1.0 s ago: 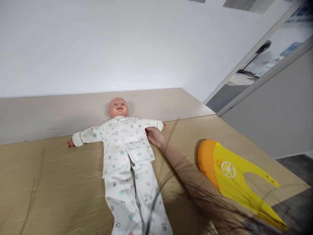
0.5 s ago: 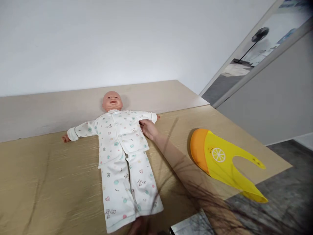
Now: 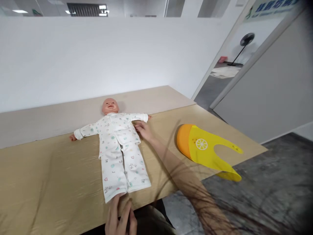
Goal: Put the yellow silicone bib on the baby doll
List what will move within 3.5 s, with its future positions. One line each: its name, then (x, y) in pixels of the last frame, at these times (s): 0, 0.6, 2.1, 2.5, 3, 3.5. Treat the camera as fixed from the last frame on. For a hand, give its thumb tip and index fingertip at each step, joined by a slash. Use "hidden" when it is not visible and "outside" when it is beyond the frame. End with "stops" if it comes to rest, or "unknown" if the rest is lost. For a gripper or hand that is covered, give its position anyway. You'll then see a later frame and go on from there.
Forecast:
yellow silicone bib with orange pocket: (202, 145) (202, 145) (201, 144) (207, 145) (207, 193) (156, 228)
right hand: (136, 127)/(135, 125) (148, 141)/(146, 142) (225, 160)/(224, 171) (244, 154)/(241, 157) outside/(258, 146) unknown

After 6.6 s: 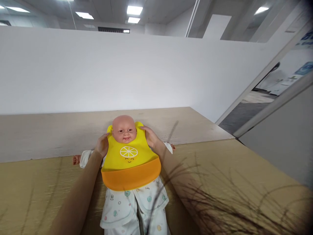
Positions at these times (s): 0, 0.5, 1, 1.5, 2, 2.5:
baby doll in white pajamas: (133, 192) (132, 197) (131, 200) stops
left hand: (111, 134)/(114, 131) (111, 135)/(114, 133) (107, 130)/(117, 129) (108, 130)/(118, 129) (107, 128)/(118, 129) (113, 137)/(114, 130)

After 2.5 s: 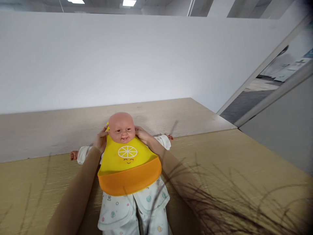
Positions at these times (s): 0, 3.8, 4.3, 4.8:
left hand: (110, 133)/(110, 125) (112, 129)/(111, 132) (108, 130)/(110, 130) (107, 131)/(108, 130)

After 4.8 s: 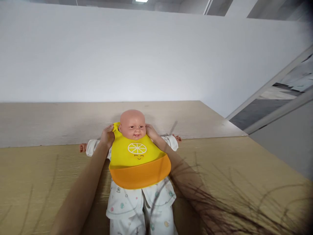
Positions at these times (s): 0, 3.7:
left hand: (116, 126)/(118, 125) (124, 129)/(123, 121)

